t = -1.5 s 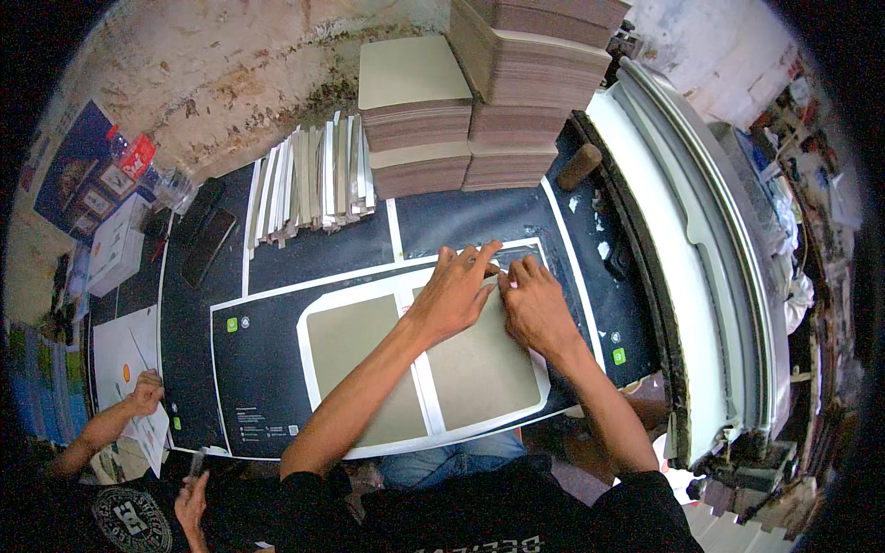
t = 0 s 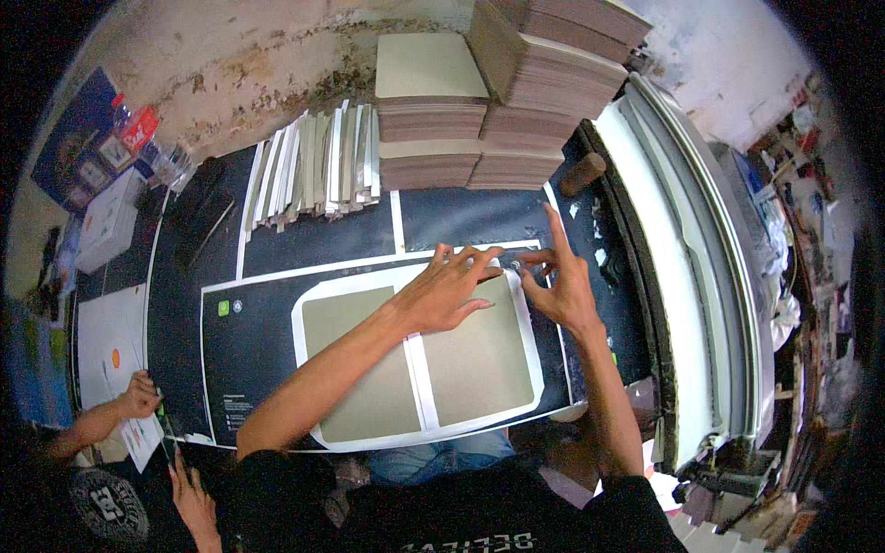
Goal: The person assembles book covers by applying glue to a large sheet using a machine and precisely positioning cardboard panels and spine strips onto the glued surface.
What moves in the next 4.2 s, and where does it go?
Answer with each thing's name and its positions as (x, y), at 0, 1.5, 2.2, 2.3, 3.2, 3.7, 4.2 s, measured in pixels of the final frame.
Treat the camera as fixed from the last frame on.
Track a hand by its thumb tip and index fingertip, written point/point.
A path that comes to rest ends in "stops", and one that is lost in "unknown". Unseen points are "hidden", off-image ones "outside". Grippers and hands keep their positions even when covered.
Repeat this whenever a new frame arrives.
left hand: (487, 306)/(495, 252) (498, 271)/(522, 229) (491, 298)/(510, 244) (493, 303)/(511, 250) (355, 332)/(306, 279) (325, 325)/(293, 298) (336, 318)/(309, 293)
right hand: (526, 277)/(547, 205) (523, 279)/(549, 228) (523, 277)/(552, 232) (527, 275)/(555, 232) (515, 301)/(522, 230) (426, 345)/(403, 321) (361, 362)/(351, 350)

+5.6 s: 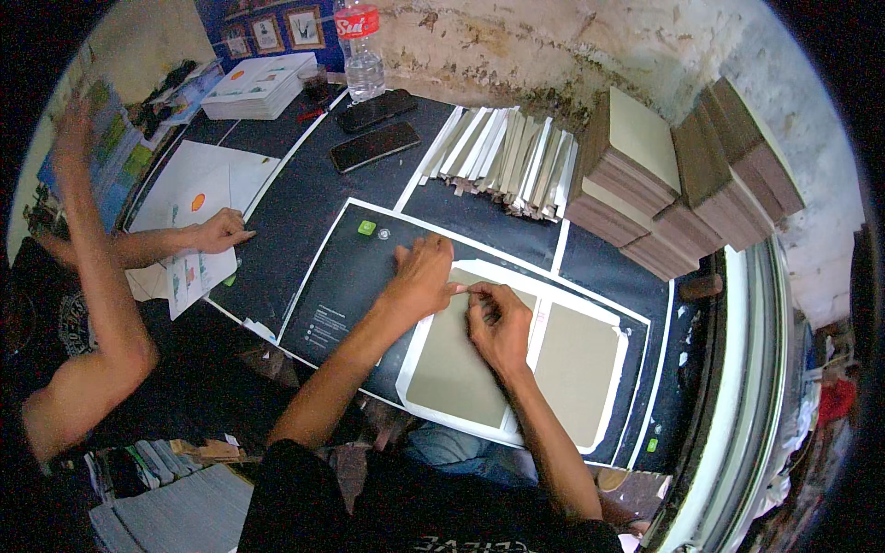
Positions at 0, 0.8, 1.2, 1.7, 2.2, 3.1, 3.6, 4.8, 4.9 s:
left hand: (455, 289)/(445, 251) (455, 283)/(448, 253) (447, 264)/(444, 236) (439, 268)/(443, 229) (438, 262)/(438, 226) (435, 256)/(436, 223) (439, 271)/(432, 221) (434, 264)/(423, 225) (438, 265)/(423, 225)
right hand: (478, 299)/(477, 287) (473, 277)/(474, 272) (466, 267)/(465, 268) (465, 270)/(465, 257) (459, 264)/(461, 260) (465, 267)/(464, 260) (473, 302)/(464, 278) (464, 267)/(457, 260) (468, 270)/(458, 261)

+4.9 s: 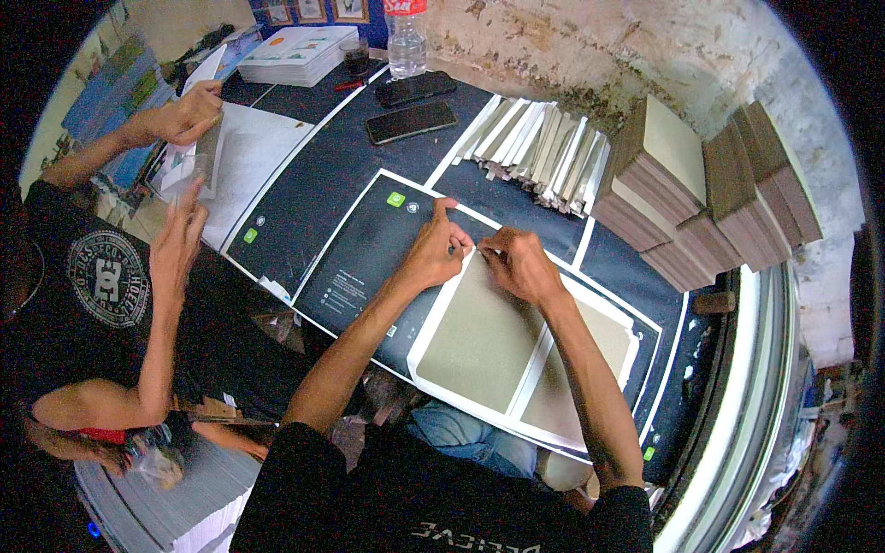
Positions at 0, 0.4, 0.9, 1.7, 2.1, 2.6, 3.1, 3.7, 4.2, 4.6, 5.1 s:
white book cover sheet with two cardboard panels: (536, 354) (536, 354) (536, 354) (536, 354) (536, 354) (536, 354) (536, 354) (536, 354) (534, 369) (540, 383) (463, 312)
left hand: (463, 246)/(453, 205) (466, 250)/(444, 200) (470, 263)/(474, 206) (482, 291)/(500, 247) (480, 304)/(519, 259) (486, 308)/(488, 259) (495, 375)/(482, 315) (465, 419)/(452, 420) (442, 413)/(443, 407) (441, 412)/(440, 405) (369, 284)/(349, 254)
right hand: (492, 255)/(484, 244) (490, 286)/(494, 281) (505, 292)/(499, 268) (508, 291)/(514, 247) (499, 288)/(521, 249) (492, 282)/(505, 245) (489, 286)/(493, 227) (482, 285)/(494, 227) (470, 305)/(482, 250) (507, 312)/(520, 267) (663, 340)/(674, 329)

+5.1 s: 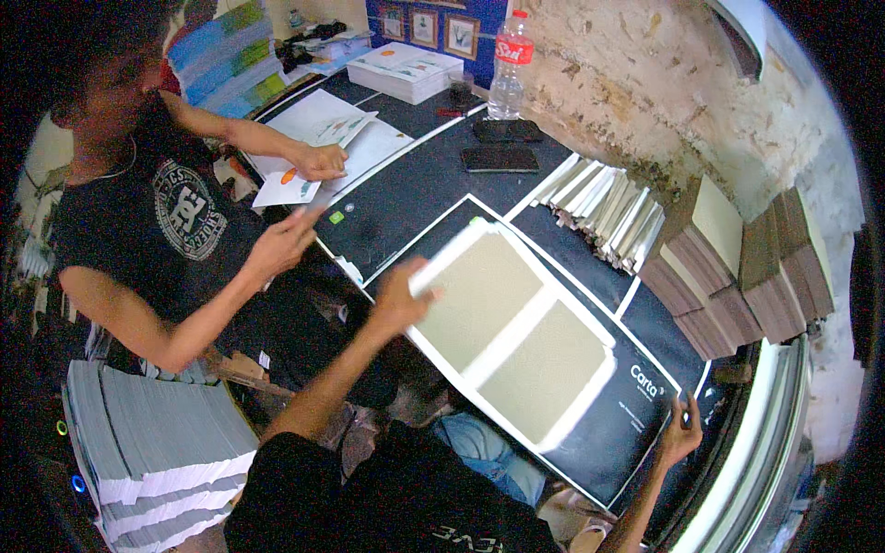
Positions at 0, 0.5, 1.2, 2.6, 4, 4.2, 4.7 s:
white book cover sheet with two cardboard panels: (512, 336) (413, 251) stops
left hand: (435, 290)/(425, 260) (362, 211)/(352, 186) (659, 374)/(671, 358) (637, 310)/(643, 313) (486, 155)/(464, 113) (472, 155)/(459, 112) (482, 153)/(472, 107)
right hand: (679, 400)/(691, 392) (663, 400)/(662, 416) (663, 388)/(679, 380) (648, 298)/(663, 290) (591, 282)/(587, 288) stops

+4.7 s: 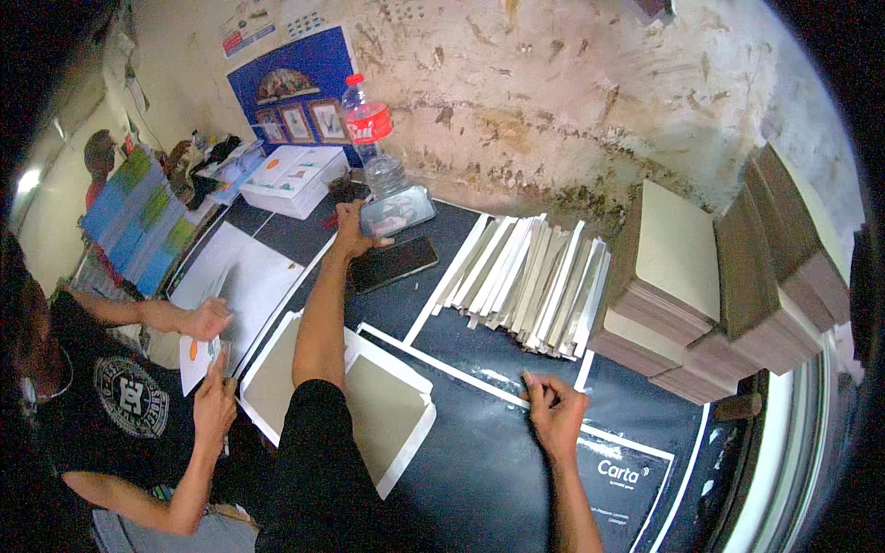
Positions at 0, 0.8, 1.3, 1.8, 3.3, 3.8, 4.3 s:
left hand: (389, 246)/(364, 197) (371, 240)/(349, 197) (394, 245)/(366, 199) (510, 312)/(514, 296) (582, 358)/(586, 346) (580, 357)/(572, 351) (585, 358)/(587, 343)
right hand: (529, 377)/(531, 380) (520, 379)/(519, 384) (532, 373)/(535, 380) (533, 374)/(540, 367) (583, 360)/(571, 383) stops

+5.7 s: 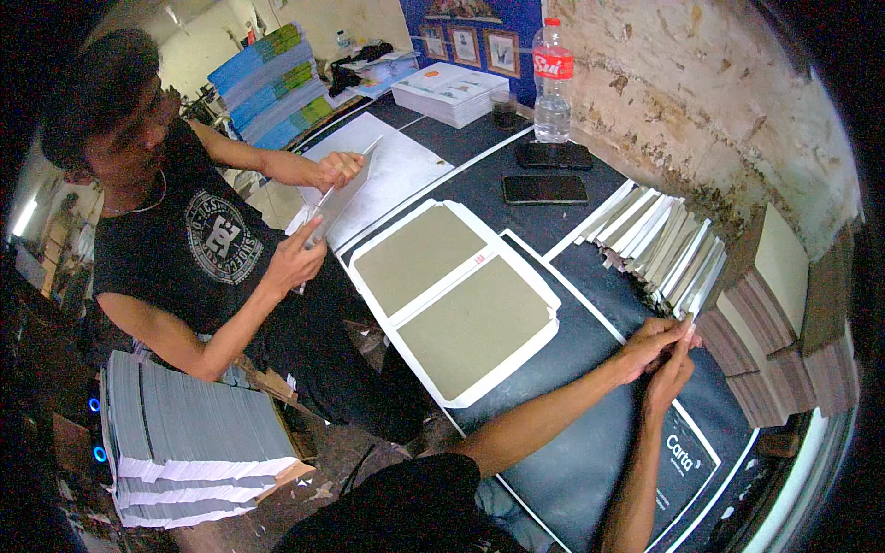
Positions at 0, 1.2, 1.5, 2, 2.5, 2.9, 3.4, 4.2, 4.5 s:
left hand: (685, 321)/(694, 339) (683, 315)/(688, 295) (683, 314)/(688, 300) (694, 410)/(717, 339) (647, 506)/(683, 478) (654, 512)/(684, 488) (679, 492)/(694, 474) (674, 491)/(695, 475) (672, 489)/(696, 474)
right hand: (686, 334)/(658, 356) (673, 334)/(677, 324) (661, 336)/(667, 328) (674, 350)/(666, 344) (674, 337)/(663, 331) stops

